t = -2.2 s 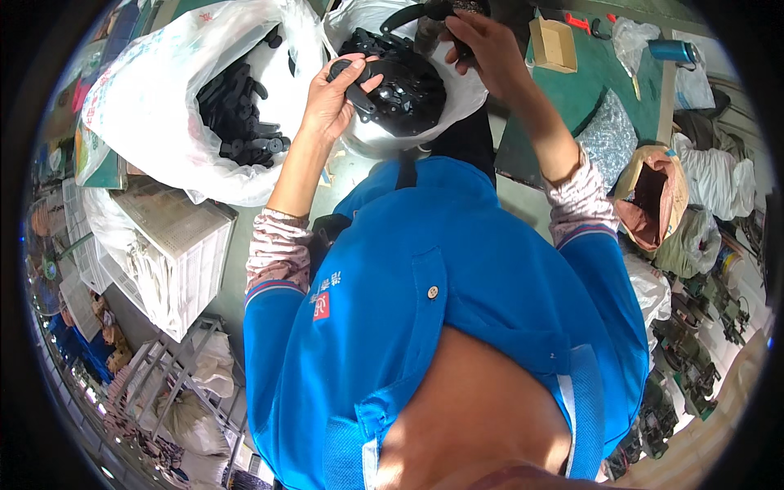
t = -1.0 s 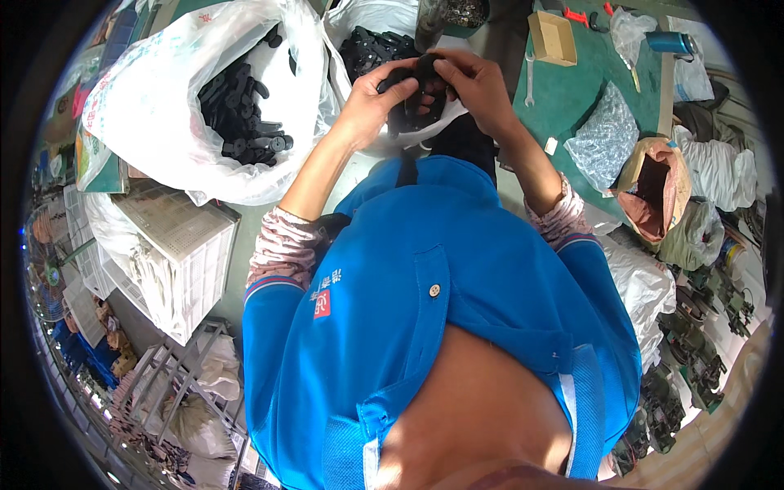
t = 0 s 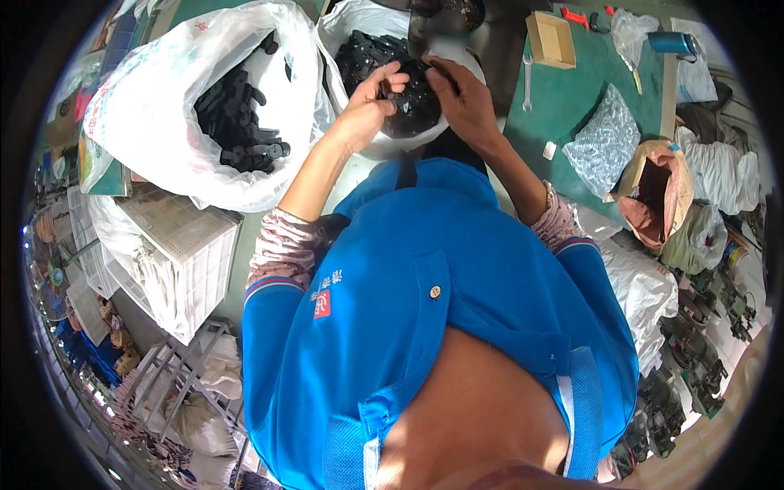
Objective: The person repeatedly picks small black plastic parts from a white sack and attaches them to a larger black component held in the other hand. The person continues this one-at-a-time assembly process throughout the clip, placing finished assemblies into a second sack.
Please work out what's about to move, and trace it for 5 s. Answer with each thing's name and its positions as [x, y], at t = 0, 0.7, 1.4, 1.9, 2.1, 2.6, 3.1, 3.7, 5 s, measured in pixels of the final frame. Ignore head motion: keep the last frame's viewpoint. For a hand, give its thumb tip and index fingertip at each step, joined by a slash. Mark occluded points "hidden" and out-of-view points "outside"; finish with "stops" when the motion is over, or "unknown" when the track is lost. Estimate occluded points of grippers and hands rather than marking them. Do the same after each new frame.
bunch of black plastic parts: hidden hidden hidden hidden hidden [266, 171] [263, 141] [283, 95] [367, 87]
black plastic hinged assembly: [441, 73] [410, 80] [426, 13] [429, 6] [405, 17] hidden hidden hidden hidden
left hand: [397, 102]/[395, 62] [416, 86]/[394, 39] [385, 17]/[387, 10] [262, 167]/[269, 125] [259, 174]/[265, 142] [256, 183]/[264, 162] [267, 155]/[263, 144] [279, 82]/[278, 80] [379, 76]/[380, 65]
right hand: [432, 73]/[427, 59] [420, 79]/[413, 61] [448, 19]/[443, 8] [460, 37]/[451, 32] [434, 51]/[435, 39] [409, 124]/[408, 109] [413, 126]/[409, 114] [385, 101]/[379, 97] [400, 47]/[404, 44]

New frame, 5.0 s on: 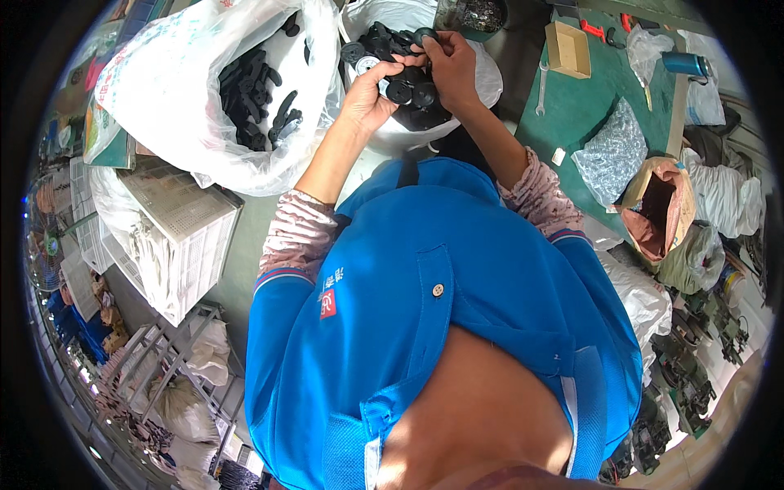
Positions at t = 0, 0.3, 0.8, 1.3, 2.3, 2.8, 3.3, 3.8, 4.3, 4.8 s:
bunch of black plastic parts: [386, 76] [381, 72] [371, 73] [378, 70] [390, 73] [380, 72] [381, 63] [414, 100] [413, 105] [381, 60]
black plastic hinged assembly: [425, 38] [423, 40] [471, 45] [455, 11] [449, 4] hidden hidden hidden hidden hidden
black plastic hinged assembly: hidden hidden hidden hidden hidden [460, 39] [452, 7] [446, 15] hidden hidden
black plastic hinged assembly: hidden hidden hidden hidden hidden hidden hidden hidden [452, 49] [441, 7]
left hand: [400, 66]/[401, 56] [407, 70]/[407, 66] [394, 72]/[394, 66] [386, 59]/[397, 55] [400, 58]/[401, 60] [400, 68]/[403, 70] [397, 71]/[413, 66] [432, 97]/[432, 100] [412, 81]/[421, 97] [379, 44]/[395, 37]
right hand: [423, 40]/[426, 38] [413, 48]/[419, 36] [475, 42]/[468, 28] outside [453, 98]/[438, 85] [471, 45]/[464, 32] [461, 17]/[452, 22] [456, 56]/[446, 48] [463, 56]/[461, 37] outside/[466, 9]

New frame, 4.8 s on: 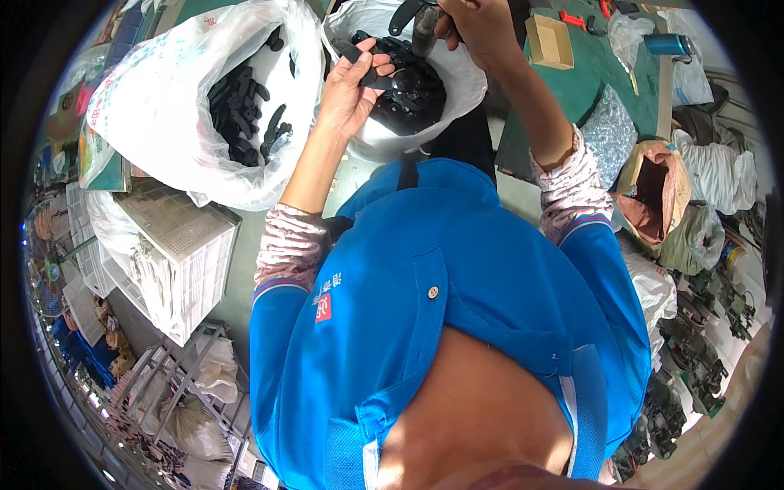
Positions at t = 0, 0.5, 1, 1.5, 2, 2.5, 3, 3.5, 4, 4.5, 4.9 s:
bunch of black plastic parts: [365, 67] [388, 67] hidden hidden hidden hidden hidden hidden hidden hidden hidden
bunch of black plastic parts: hidden hidden hidden hidden hidden [266, 92] [277, 85] [332, 92] [400, 85] [381, 53] [384, 65]
black plastic hinged assembly: hidden hidden [417, 69] [419, 10] [435, 11] [412, 20] hidden hidden hidden hidden hidden
black plastic hinged assembly: hidden hidden hidden hidden hidden hidden hidden hidden hidden [433, 50] [440, 11]
left hand: [361, 52]/[377, 44] [368, 49]/[380, 43] [391, 77]/[392, 65] [347, 105]/[349, 92] [285, 148]/[266, 123] [276, 83]/[269, 84] [291, 83]/[271, 81] [334, 78]/[338, 77] [405, 56]/[414, 65] [419, 75]/[405, 56] [382, 55]/[395, 50]
right hand: outside/[444, 9] [434, 68]/[431, 71] [429, 75]/[423, 53] outside/[441, 6] [455, 33]/[445, 34] [446, 47]/[443, 36] [416, 115]/[413, 102] [383, 52]/[370, 51] [442, 116]/[403, 103] [439, 48]/[426, 35] outside/[448, 3]

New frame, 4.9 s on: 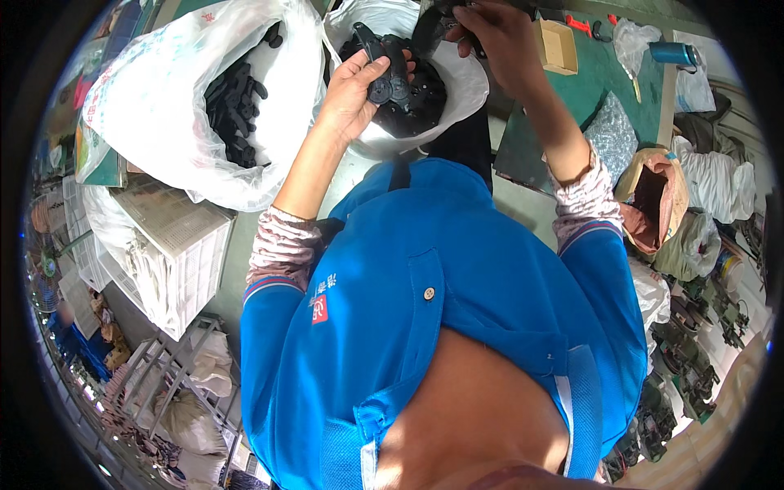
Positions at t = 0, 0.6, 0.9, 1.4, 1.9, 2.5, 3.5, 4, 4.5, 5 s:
bunch of black plastic parts: [386, 67] [393, 68] [382, 81] [375, 80] hidden hidden hidden hidden hidden hidden
bunch of black plastic parts: hidden hidden hidden hidden hidden hidden hidden hidden [240, 115] [320, 83]
black plastic hinged assembly: [447, 15] [428, 13] [428, 13] hidden hidden hidden hidden hidden hidden hidden
black plastic hinged assembly: hidden hidden [464, 82] [434, 62] [431, 6] hidden hidden hidden hidden hidden
black plastic hinged assembly: hidden hidden hidden hidden [394, 68] [427, 104] [424, 99] [425, 113] [418, 121] [408, 110]
left hand: [385, 57]/[398, 52] [384, 57]/[399, 54] [391, 76]/[389, 55] [398, 75]/[392, 55] [394, 82]/[404, 72] [254, 89]/[217, 91] [260, 114]/[253, 83] [249, 83]/[240, 78] [244, 94]/[244, 96] [320, 80]/[322, 79]
right hand: outside/[456, 6] [433, 100]/[427, 77] [458, 90]/[451, 76] [449, 65]/[443, 46] [442, 3]/[432, 7] [447, 108]/[440, 104] [441, 100]/[429, 99] [430, 107]/[424, 95] [412, 119]/[407, 102] [407, 116]/[395, 99]

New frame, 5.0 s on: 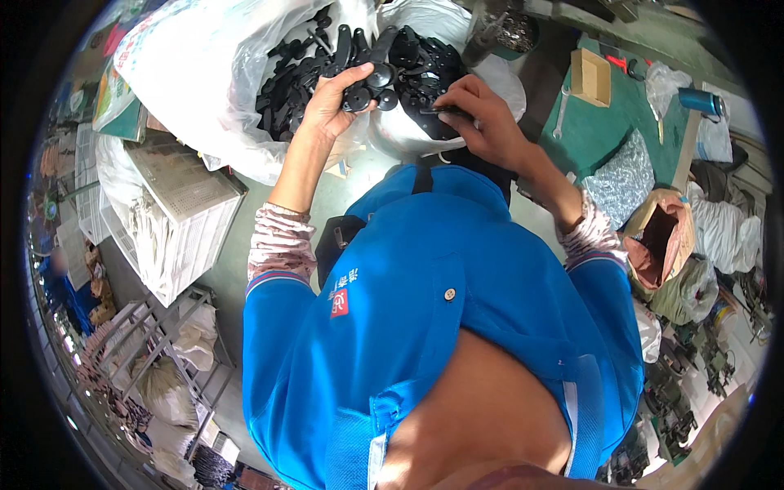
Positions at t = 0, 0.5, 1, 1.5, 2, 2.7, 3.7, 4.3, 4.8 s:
bunch of black plastic parts: [365, 71] [414, 63] [404, 63] [404, 61] [424, 67] [426, 81] [414, 98] [422, 103] [417, 91]
black plastic hinged assembly: [451, 113] [458, 64] [480, 46] [502, 29] [482, 25] hidden hidden hidden hidden
black plastic hinged assembly: hidden hidden hidden hidden [454, 79] [491, 88] [496, 31] [496, 31] hidden
black plastic hinged assembly: hidden hidden hidden hidden hidden hidden hidden [494, 105] [494, 82]
left hand: [367, 67]/[368, 68] [430, 68]/[432, 66] [423, 64]/[422, 58] [421, 62]/[421, 59] [439, 71]/[437, 66] [439, 104]/[435, 83] [435, 109]/[439, 88] [427, 92]/[436, 91] [424, 79]/[428, 76]
right hand: [448, 118]/[440, 100] [471, 122]/[453, 104] [487, 107]/[477, 84] [522, 10]/[512, 21] [446, 91]/[453, 68] [491, 88]/[483, 62] [488, 72]/[484, 55] [494, 115]/[488, 89] [503, 95]/[499, 72]

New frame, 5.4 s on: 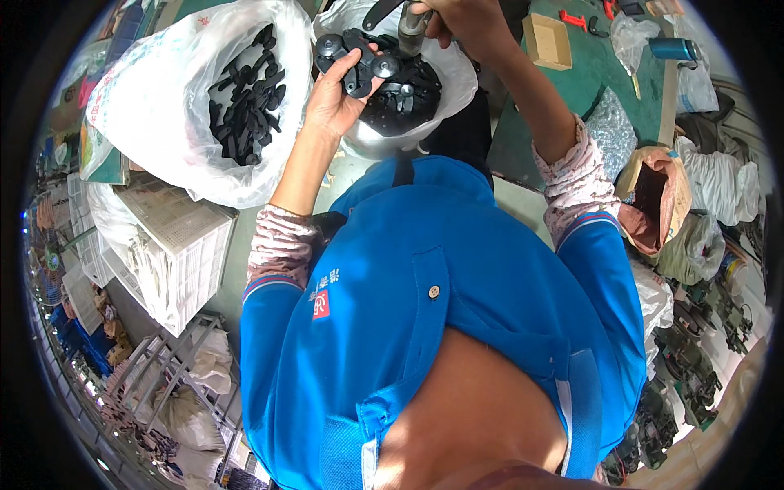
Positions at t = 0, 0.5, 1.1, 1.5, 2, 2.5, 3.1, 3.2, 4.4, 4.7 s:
bunch of black plastic parts: [355, 61] [361, 60] [333, 76] [339, 79] [368, 58] [365, 65] [372, 90] [374, 92] [369, 68] [381, 73]
black plastic hinged assembly: hidden [393, 63] [446, 74] [409, 60] [413, 49] [417, 14] hidden hidden hidden hidden
black plastic hinged assembly: hidden hidden hidden hidden hidden hidden [452, 61] [454, 68] [408, 13] [408, 13]
black plastic arm with round end: hidden hidden hidden hidden hidden hidden hidden hidden [399, 72] [442, 58]
left hand: [357, 52]/[362, 44] [359, 54]/[363, 48] [332, 62]/[341, 56] [343, 62]/[361, 53] [399, 73]/[395, 60] [365, 53]/[378, 46] [382, 70]/[394, 74] [383, 74]/[395, 77] [366, 61]/[380, 50] [387, 76]/[390, 66]
right hand: outside/[421, 4] [404, 63]/[407, 54] [437, 85]/[438, 65] [420, 72]/[402, 50] [416, 47]/[405, 29] outside/[424, 6] [462, 40]/[451, 33] [471, 22]/[456, 21] [407, 86]/[412, 79] [444, 61]/[448, 53]

